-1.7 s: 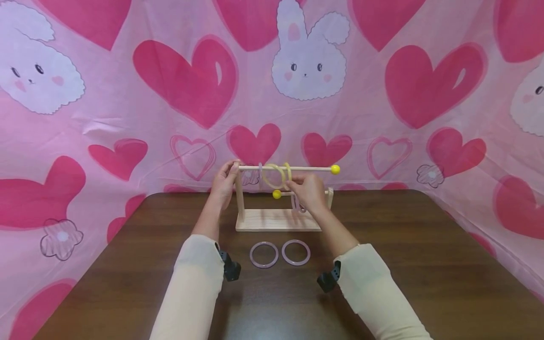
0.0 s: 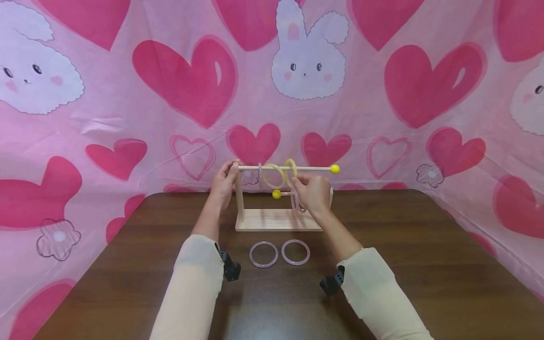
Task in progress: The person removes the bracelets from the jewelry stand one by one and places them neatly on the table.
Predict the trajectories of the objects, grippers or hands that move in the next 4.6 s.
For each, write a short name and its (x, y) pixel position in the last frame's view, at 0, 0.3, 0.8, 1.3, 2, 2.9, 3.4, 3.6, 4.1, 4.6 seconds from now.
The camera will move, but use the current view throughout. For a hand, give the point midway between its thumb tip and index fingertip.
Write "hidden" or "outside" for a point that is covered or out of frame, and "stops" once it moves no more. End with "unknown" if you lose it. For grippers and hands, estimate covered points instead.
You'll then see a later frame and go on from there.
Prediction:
bright yellow bangle: (291, 173) (295, 172) (298, 172) (307, 171) (316, 171) (328, 172) (334, 172) (335, 172) (339, 172) (345, 170)
right hand: (293, 176) (297, 176) (301, 176) (310, 175) (319, 175) (333, 176) (339, 175) (340, 175) (344, 175) (350, 173)

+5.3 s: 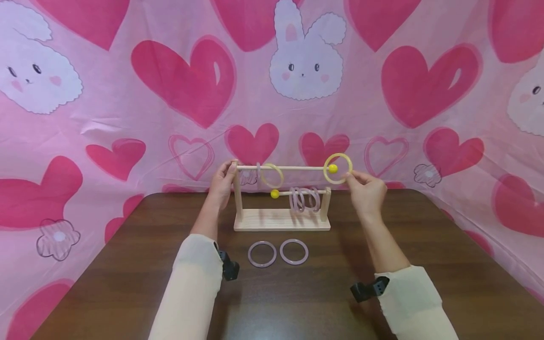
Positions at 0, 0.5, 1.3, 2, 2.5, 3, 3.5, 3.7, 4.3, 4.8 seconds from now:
bright yellow bangle: (337, 168) (324, 177) (320, 194) (321, 212) (325, 222) (326, 231) (326, 242) (327, 246) stops
right hand: (350, 172) (337, 180) (331, 191) (333, 208) (336, 217) (336, 226) (335, 236) (336, 240) (333, 244) (334, 245)

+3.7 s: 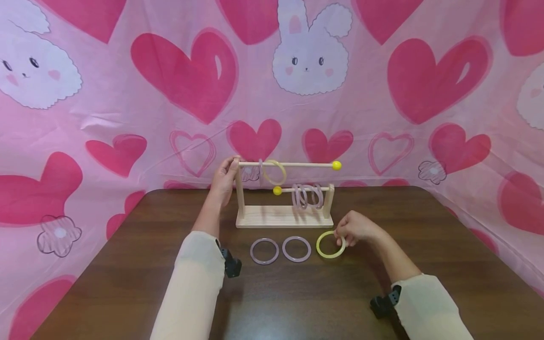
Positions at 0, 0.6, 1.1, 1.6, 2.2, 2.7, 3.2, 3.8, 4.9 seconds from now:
right hand: (339, 238) (336, 242) (338, 243) (340, 244) (338, 240) (333, 232) (326, 222) (314, 208) (292, 186)

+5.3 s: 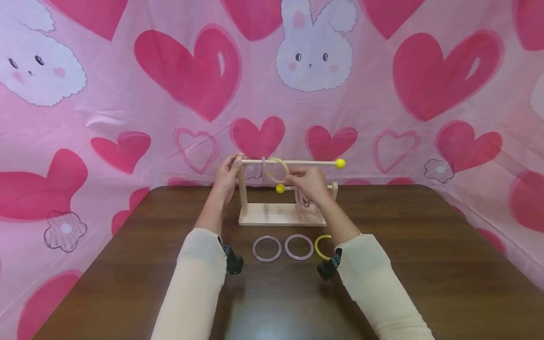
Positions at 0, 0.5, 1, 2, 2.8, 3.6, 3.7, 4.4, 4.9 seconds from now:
pale yellow bangle: (277, 170) (277, 170) (276, 170) (280, 166) (291, 167) (302, 169) (303, 169) (310, 170) (316, 171)
right hand: (288, 175) (285, 173) (284, 173) (286, 168) (296, 170) (309, 173) (310, 174) (317, 174) (322, 174)

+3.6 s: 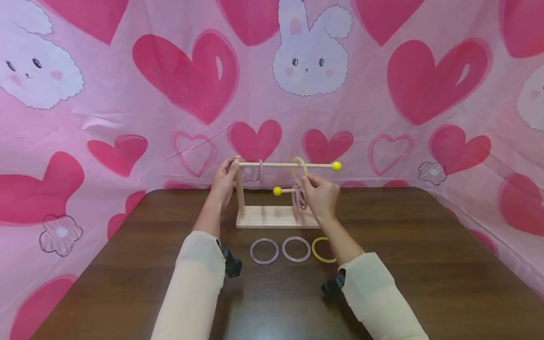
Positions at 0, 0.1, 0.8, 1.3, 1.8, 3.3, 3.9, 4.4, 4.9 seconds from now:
pale yellow bangle: (299, 171) (300, 171) (307, 172) (313, 173) (319, 172) (336, 170) (341, 170) (351, 169) (354, 172)
right hand: (305, 176) (306, 176) (313, 176) (318, 177) (324, 176) (343, 174) (349, 175) (360, 174) (366, 176)

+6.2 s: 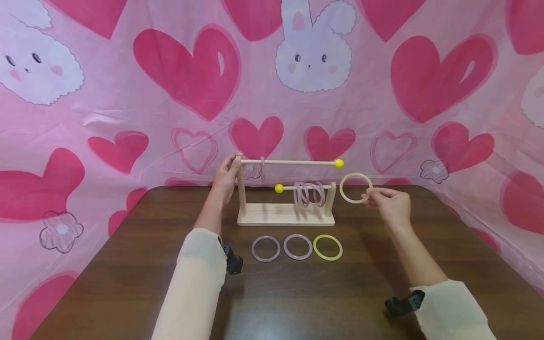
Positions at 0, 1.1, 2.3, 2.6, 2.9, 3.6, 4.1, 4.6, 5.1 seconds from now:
pale yellow bangle: (356, 188) (357, 221) (359, 242) (359, 244) stops
right hand: (369, 191) (372, 216) (369, 236) (369, 238) (369, 238) (371, 242) stops

